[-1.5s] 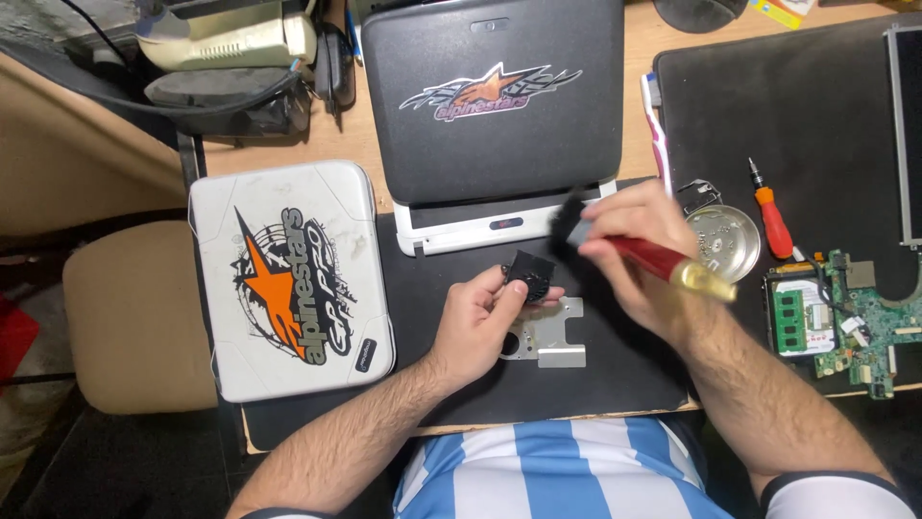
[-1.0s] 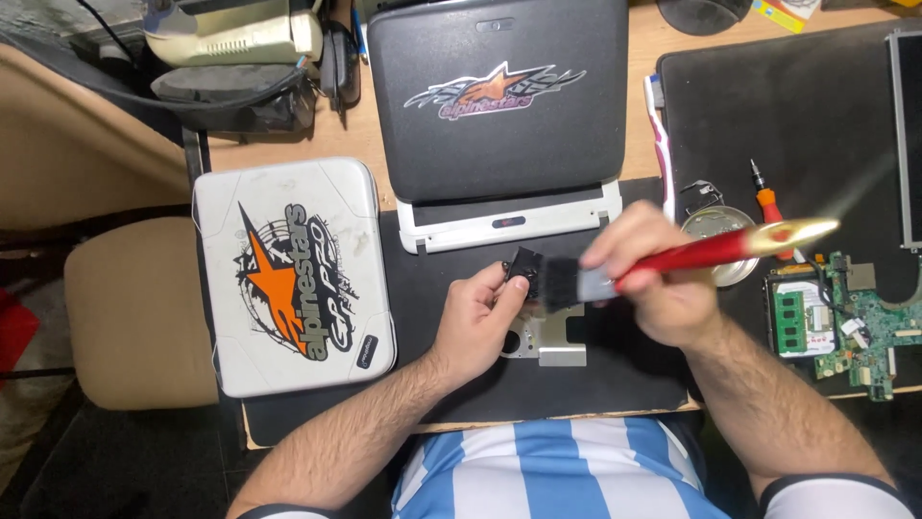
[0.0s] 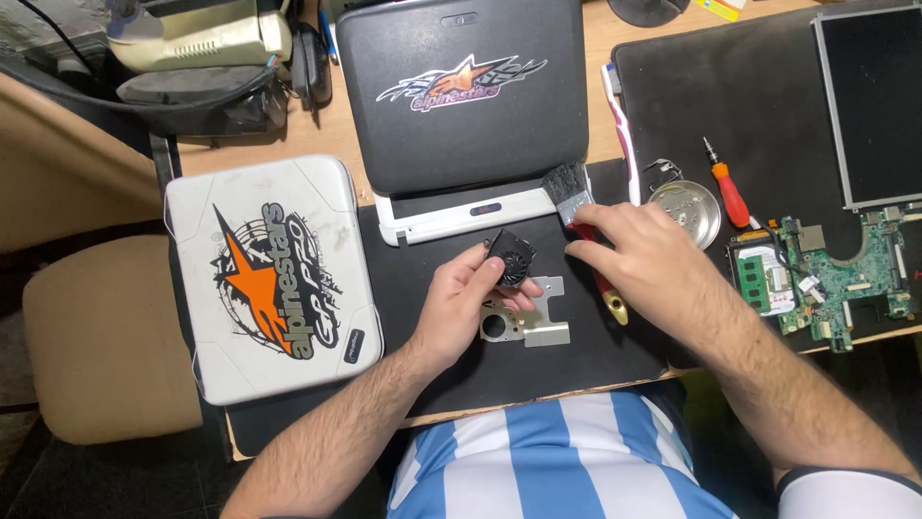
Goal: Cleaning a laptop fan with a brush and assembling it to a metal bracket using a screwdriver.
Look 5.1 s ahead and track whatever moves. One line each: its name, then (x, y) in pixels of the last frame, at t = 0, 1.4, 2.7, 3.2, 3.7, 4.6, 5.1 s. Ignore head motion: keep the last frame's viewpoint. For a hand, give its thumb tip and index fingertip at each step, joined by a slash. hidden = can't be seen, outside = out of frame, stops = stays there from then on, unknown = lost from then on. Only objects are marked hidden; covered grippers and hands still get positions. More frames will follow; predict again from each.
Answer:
small black laptop fan: (510, 258) (550, 268) (500, 263) (497, 266) (515, 288) (491, 263) (485, 256)
silver metal bracket: (527, 317) (527, 317) (527, 319) (533, 321) (547, 319) (527, 281) (583, 204)
left hand: (497, 259)/(522, 270) (543, 292)/(549, 277) (486, 245)/(504, 245) (485, 242)/(499, 250) (512, 264)/(520, 271) (483, 242)/(494, 244) (469, 237)/(478, 242)
right hand: (604, 250)/(582, 249) (547, 288)/(572, 263) (559, 348)/(537, 290) (572, 353)/(541, 287) (585, 350)/(557, 299) (549, 273)/(522, 246) (596, 198)/(592, 168)

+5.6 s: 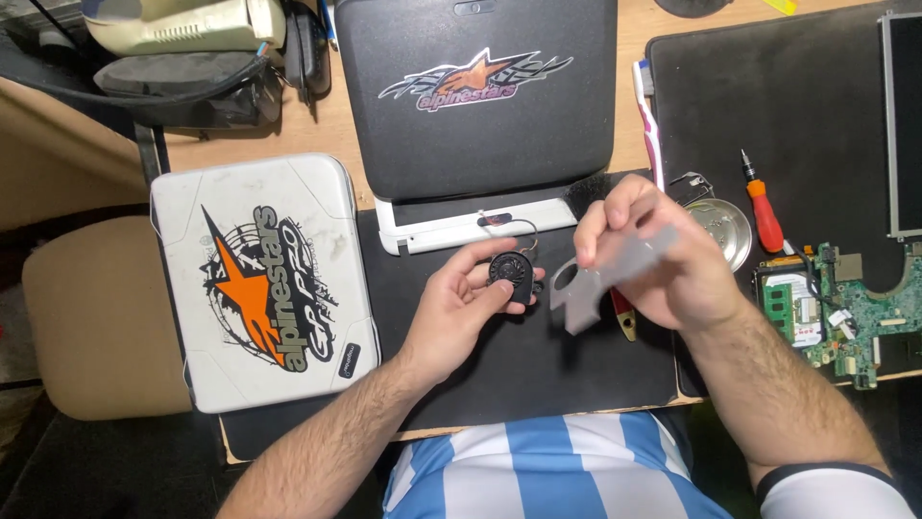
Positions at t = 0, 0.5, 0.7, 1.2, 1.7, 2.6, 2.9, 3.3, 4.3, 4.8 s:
small black laptop fan: (511, 277) (527, 292) (516, 282) (500, 265) (488, 263) (514, 258) (516, 259) (516, 265) (513, 266) (517, 272)
silver metal bracket: (609, 274) (588, 307) (575, 290) (548, 234) (562, 207) (549, 218) (548, 221) (545, 226) stops
left hand: (508, 284)/(515, 243) (513, 285)/(535, 290) (509, 283)/(521, 284) (485, 266)/(498, 261) (490, 278)/(464, 245) (505, 280)/(516, 245) (504, 280)/(515, 246) (497, 273)/(516, 248) (495, 274)/(516, 254) (503, 275)/(517, 247)
right hand: (636, 233)/(617, 219) (596, 307)/(568, 270) (630, 265)/(570, 203) (535, 271)/(547, 241) (560, 247)/(564, 217) (546, 254)/(552, 215) (546, 258)/(551, 217) (545, 264)/(545, 218) (541, 267)/(546, 220) (538, 270)/(546, 223)

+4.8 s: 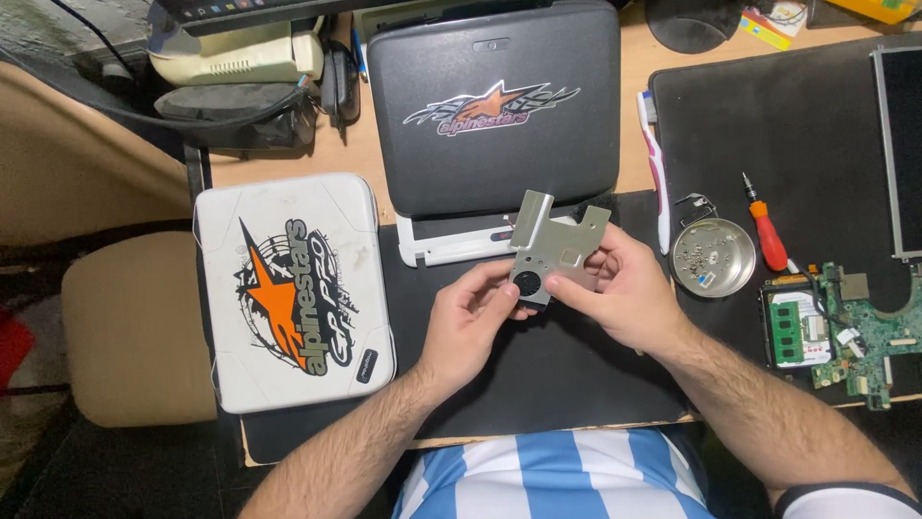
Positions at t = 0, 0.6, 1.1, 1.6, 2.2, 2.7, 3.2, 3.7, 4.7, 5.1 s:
left hand: (514, 286)/(527, 261) (516, 290)/(518, 258) (516, 289)/(515, 262) stops

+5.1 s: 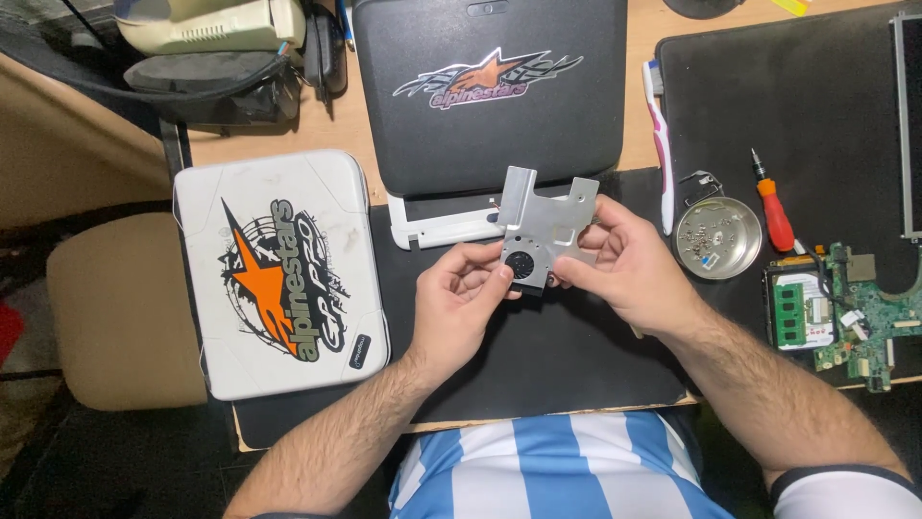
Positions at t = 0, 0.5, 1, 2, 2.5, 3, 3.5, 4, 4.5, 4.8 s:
small black laptop fan: (520, 265) (522, 267) (523, 266) (524, 268) (518, 265) (519, 265) (527, 268) (516, 310) (500, 334) (499, 332)
silver metal bracket: (545, 226) (548, 228) (549, 229) (549, 229) (545, 228) (547, 228) (552, 231) (531, 271) (505, 296) (501, 293)
left hand: (506, 271)/(506, 249) (508, 273)/(501, 246) (508, 273)/(501, 251) (508, 274)/(503, 252) (502, 270)/(498, 246) (504, 271)/(499, 247) (510, 276)/(496, 249) (527, 362)/(519, 352) (510, 377)/(513, 351) (501, 369)/(512, 350)
right hand: (546, 267)/(547, 217) (551, 262)/(554, 215) (552, 261)/(557, 217) (556, 266)/(560, 210) (548, 260)/(580, 193) (546, 272)/(593, 156) (544, 276)/(575, 177) (539, 314)/(554, 226) (515, 334)/(522, 259) (513, 330)/(518, 258)

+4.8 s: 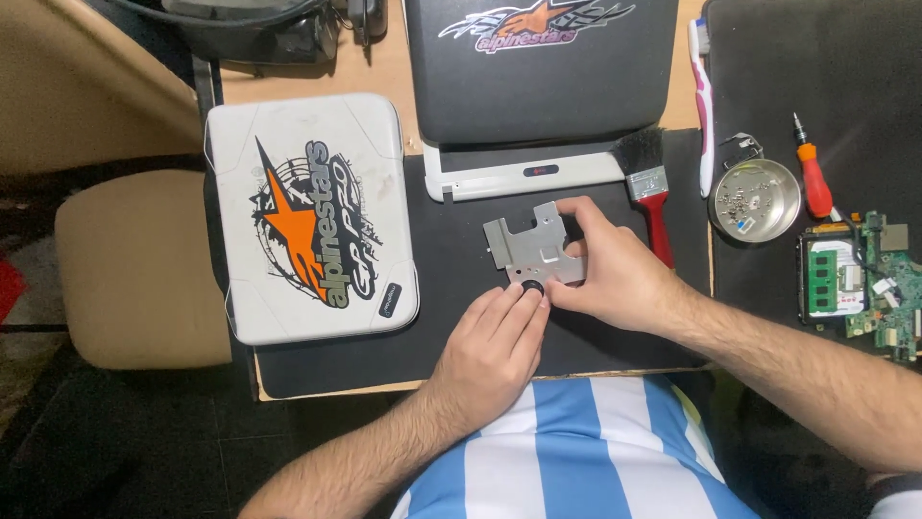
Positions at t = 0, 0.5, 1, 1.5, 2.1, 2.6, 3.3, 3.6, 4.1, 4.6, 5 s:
left hand: (534, 323)/(546, 305) (540, 322)/(545, 304) (543, 315)/(548, 301) (536, 296)/(546, 293) (535, 297)/(540, 297) (527, 294)/(532, 292) (516, 292)/(516, 291) (518, 293)/(517, 292) (529, 291)/(533, 286) (537, 302)/(549, 291) (539, 301)/(547, 292)
right hand: (545, 287)/(551, 217) (556, 289)/(563, 211) (575, 288)/(564, 267) (576, 277)/(572, 268) (572, 284)/(569, 275) (573, 284)/(568, 273) stops

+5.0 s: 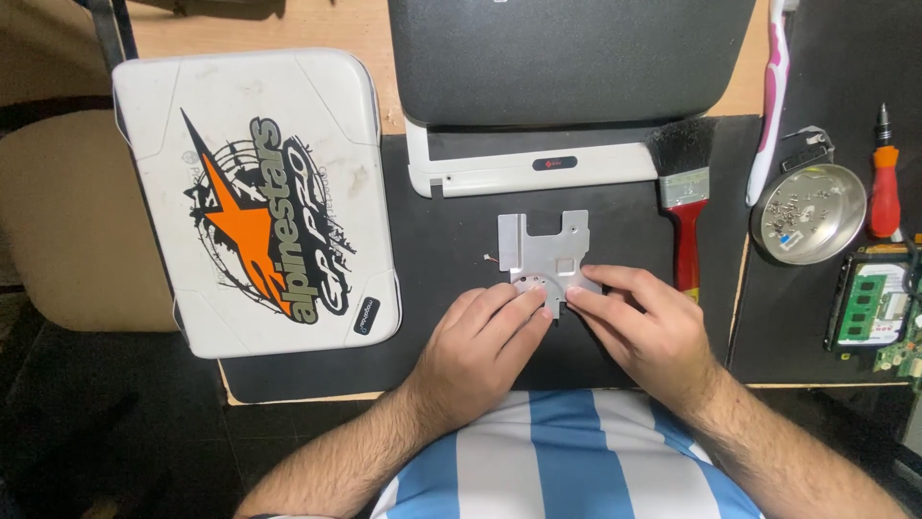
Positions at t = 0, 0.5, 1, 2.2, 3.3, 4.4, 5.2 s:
red and orange screwdriver: (885, 185) (885, 185) (885, 185) (885, 185) (885, 185) outside outside
right hand: (580, 302)/(567, 291) (580, 300)/(568, 292) (579, 303)/(567, 292) (577, 302)/(567, 294) (872, 276)/(877, 268) outside (901, 243)/outside

